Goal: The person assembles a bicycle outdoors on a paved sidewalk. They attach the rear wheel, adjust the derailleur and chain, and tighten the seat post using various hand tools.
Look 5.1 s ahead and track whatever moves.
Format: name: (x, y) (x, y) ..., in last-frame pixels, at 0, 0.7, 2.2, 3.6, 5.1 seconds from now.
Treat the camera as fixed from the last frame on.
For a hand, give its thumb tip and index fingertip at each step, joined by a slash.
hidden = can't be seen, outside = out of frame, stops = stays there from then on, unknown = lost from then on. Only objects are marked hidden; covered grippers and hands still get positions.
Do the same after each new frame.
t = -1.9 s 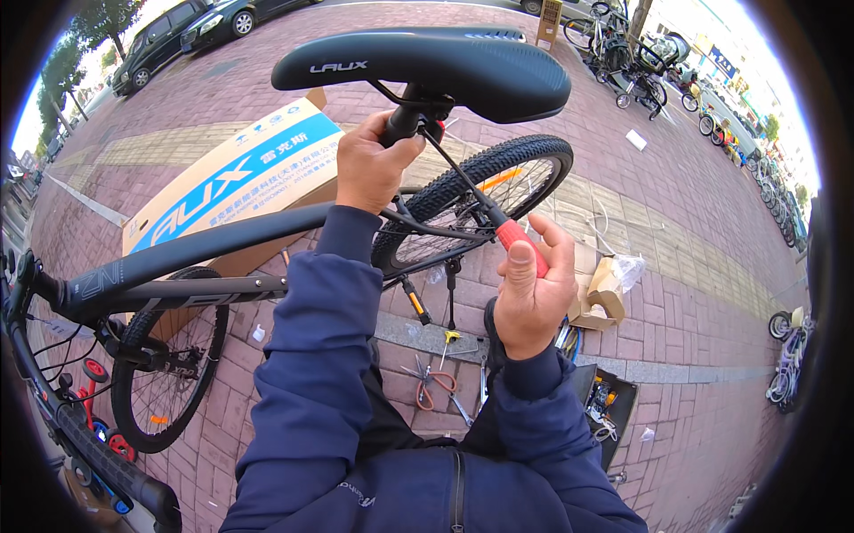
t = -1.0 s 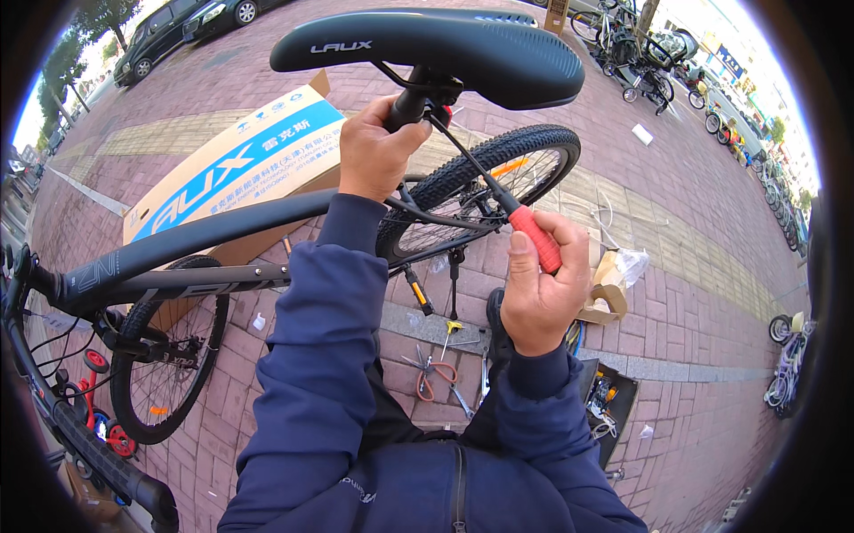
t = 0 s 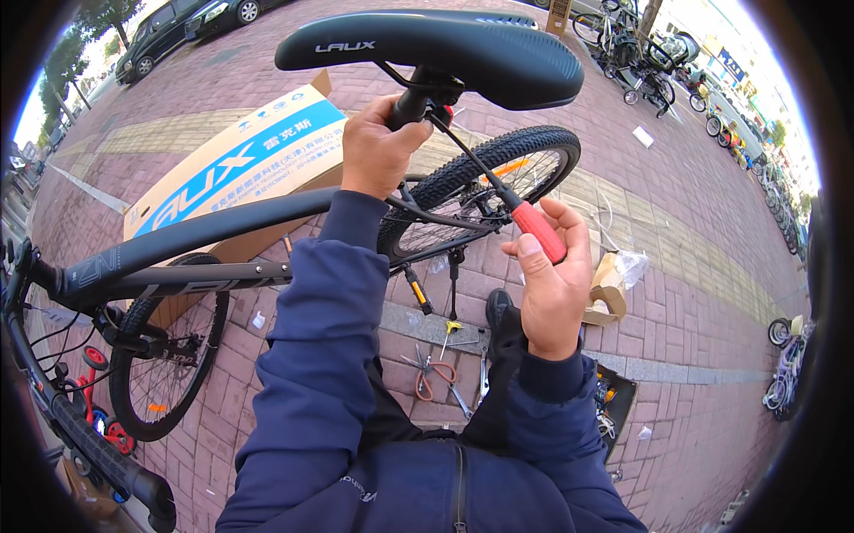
red-handled screwdriver: (519, 208) (520, 203) (513, 205) (531, 271) (326, 257)
left hand: (425, 123)/(416, 107) (425, 125)/(419, 108) (422, 123)/(415, 109) (386, 183)/(383, 170) (324, 229)/(317, 214)
right hand: (545, 218)/(540, 203) (530, 222)/(547, 201) (515, 222)/(536, 192) (546, 261)/(528, 261) (463, 342)/(464, 340)

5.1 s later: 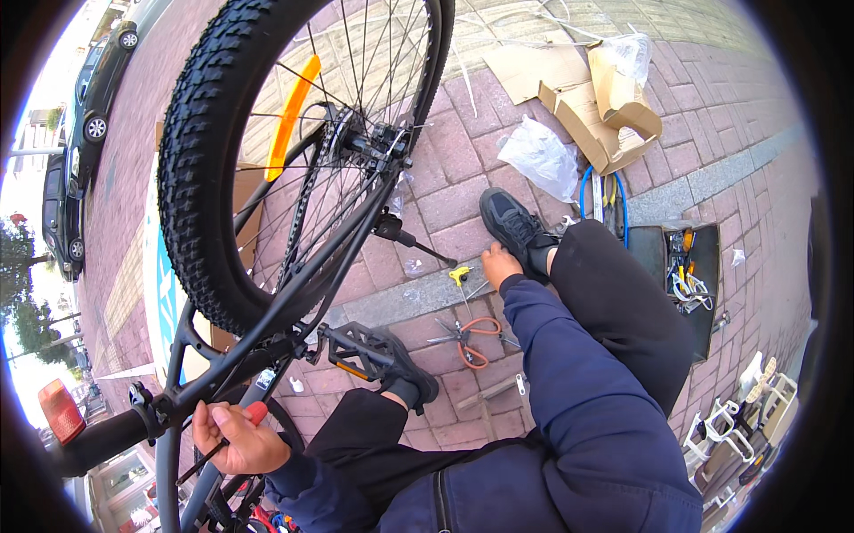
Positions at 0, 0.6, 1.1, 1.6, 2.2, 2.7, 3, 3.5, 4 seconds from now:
red-handled screwdriver: (240, 426) (244, 419) (242, 421) (200, 443) (197, 442) (199, 445) (206, 435) (394, 400) hidden
black LAUX mountain bicycle: (173, 406) (173, 406) (173, 406) (173, 406) (179, 394) (184, 401) (192, 395) (177, 411) (177, 411)
left hand: (212, 410)/(196, 400) (214, 408)/(197, 395) (214, 401)/(194, 391) (149, 425)/(123, 410) (129, 417)/(125, 381) (129, 422)/(124, 387) (140, 409)/(132, 376) (361, 346)/(390, 332) (440, 354)/(435, 343)
right hand: (488, 262)/(488, 257) (469, 273)/(470, 267) (436, 160)/(432, 160) (419, 154)/(417, 154) (418, 155)/(417, 158) (414, 152)/(415, 157) (427, 154)/(427, 162) (393, 348)/(357, 296) (446, 364)/(405, 360)

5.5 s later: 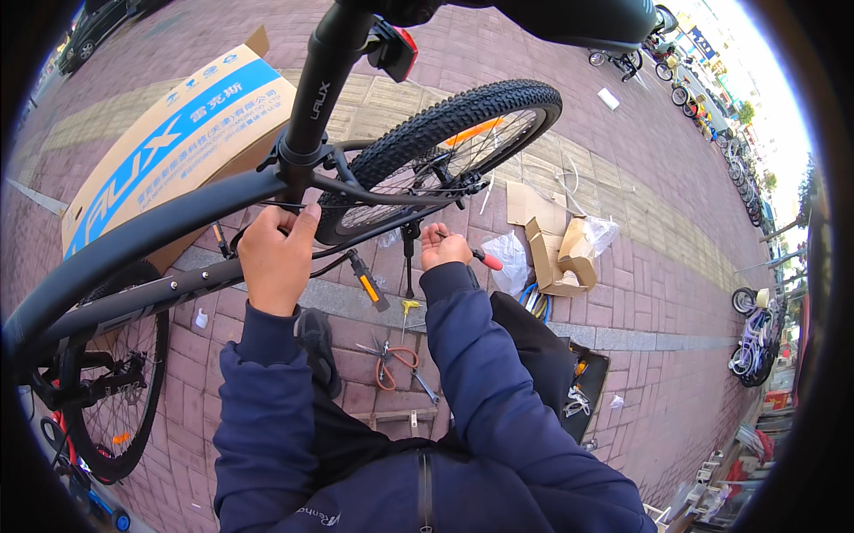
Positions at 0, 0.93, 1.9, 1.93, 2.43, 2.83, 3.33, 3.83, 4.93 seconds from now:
red-handled screwdriver: (480, 256) (503, 215) (302, 331) (279, 373) hidden hidden hidden (204, 141) (380, 527)
black LAUX mountain bicycle: (283, 179) (283, 179) (283, 179) (283, 179) (285, 177) (279, 176) (279, 171) (260, 178) (348, 407)
small black axle cap: hidden hidden (623, 222) (662, 200) hidden hidden hidden (605, 33) hidden
left hand: (312, 207)/(295, 230) (390, 237)/(376, 262) (349, 316)/(353, 284) (322, 348)/(320, 303) unknown
right hand: (455, 229)/(445, 225) (455, 257)/(440, 264) (559, 251)/(575, 204) (621, 221)/(628, 170) outside outside outside (635, 48)/(587, 13) (397, 159)/(396, 160)

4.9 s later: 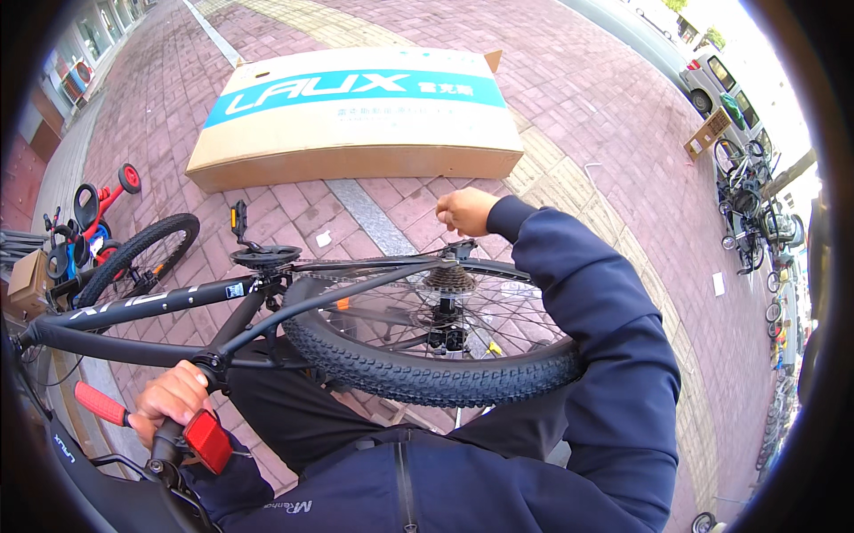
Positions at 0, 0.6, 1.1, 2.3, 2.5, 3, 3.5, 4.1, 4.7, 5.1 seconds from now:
red-handled screwdriver: (117, 413) (121, 429) (121, 437) (277, 463) (334, 407) (405, 292) stops
left hand: (129, 421)/(186, 422) (125, 433)/(182, 432) (123, 435)/(179, 435) (314, 437)/(315, 433) (357, 426)/(346, 406) (387, 305)/(382, 293) (387, 306)/(380, 298) stops
right hand: (443, 219)/(445, 220) (442, 254)/(443, 253) (446, 258)/(449, 260) (445, 257)/(453, 257) (449, 255)/(452, 257) (452, 251)/(452, 256) (448, 257)/(453, 255) (452, 250)/(452, 254) (447, 259)/(458, 252) (448, 257)/(456, 258)

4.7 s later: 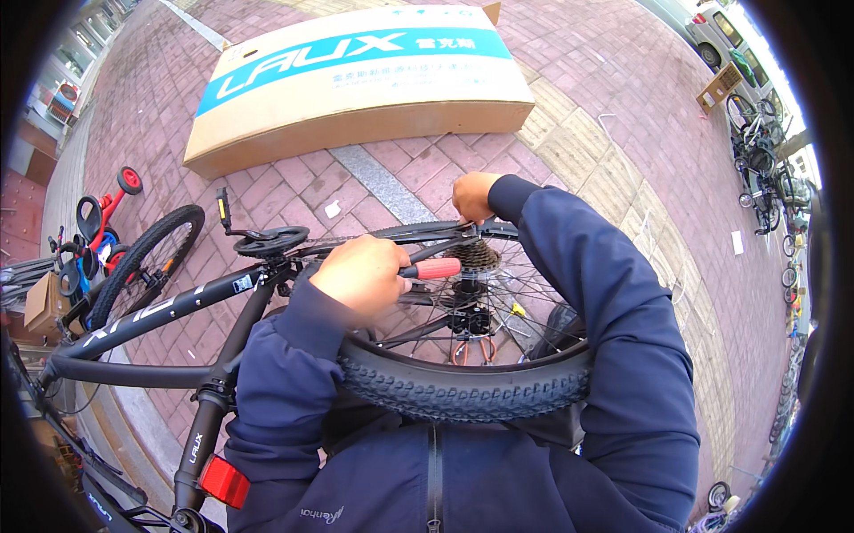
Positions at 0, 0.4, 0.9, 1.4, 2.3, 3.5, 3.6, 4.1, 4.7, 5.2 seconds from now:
red-handled screwdriver: (422, 269) (422, 270) (422, 272) (423, 256) (407, 252) (405, 253) (405, 253) (405, 253) (402, 231) (344, 159)
left hand: (404, 287)/(399, 274) (404, 287)/(397, 279) (403, 290)/(399, 277) (406, 272)/(402, 259) (393, 269)/(383, 259) unknown
right hand: (465, 223)/(475, 214) (467, 222)/(475, 222) (474, 228)/(477, 220) (462, 217)/(474, 219) (473, 215)/(473, 218) (469, 222)/(476, 219) (468, 223)/(476, 220) (472, 229)/(471, 223) (454, 195)/(464, 191) (406, 183)/(409, 181)

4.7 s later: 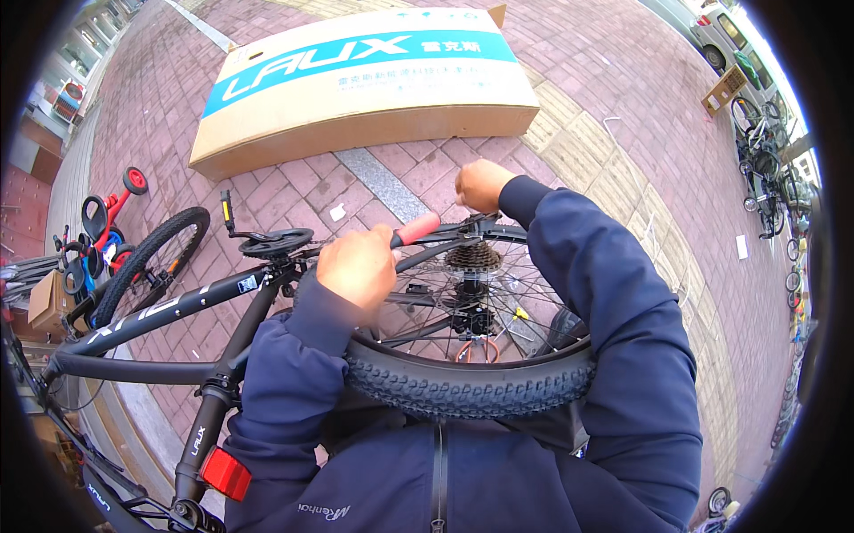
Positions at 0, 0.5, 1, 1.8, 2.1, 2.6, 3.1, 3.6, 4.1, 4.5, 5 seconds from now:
red-handled screwdriver: (406, 235) (348, 164) (475, 188) (556, 152) (551, 162) (530, 296) (447, 360) stops
black LAUX mountain bicycle: (222, 377) (222, 375) (225, 373) (223, 347) (282, 340) (264, 212) (240, 243) (272, 202) (255, 192) (270, 210) (274, 225)
hammer with yellow handle: hidden hidden hidden hidden hidden hidden hidden (577, 397) (530, 396) (565, 380) (682, 318)
left hand: (392, 250)/(378, 243) (396, 220)/(381, 213) (386, 277)/(393, 269) (390, 252)/(396, 250) (445, 186)/(420, 193) (477, 196)/(459, 158) (488, 192)/(470, 141) (434, 160)/(414, 112) (415, 149)/(398, 107) (439, 176)/(420, 134) (463, 181)/(444, 140)
right hand: (458, 199)/(468, 195) (409, 187)/(413, 186) (513, 182)/(516, 184) (596, 206)/(593, 221) (585, 214)/(584, 217) (510, 323)/(503, 328) (484, 343)/(488, 341) (625, 397)/(619, 395) (503, 410)/(502, 410) (548, 394)/(547, 389) (676, 314)/(680, 316)

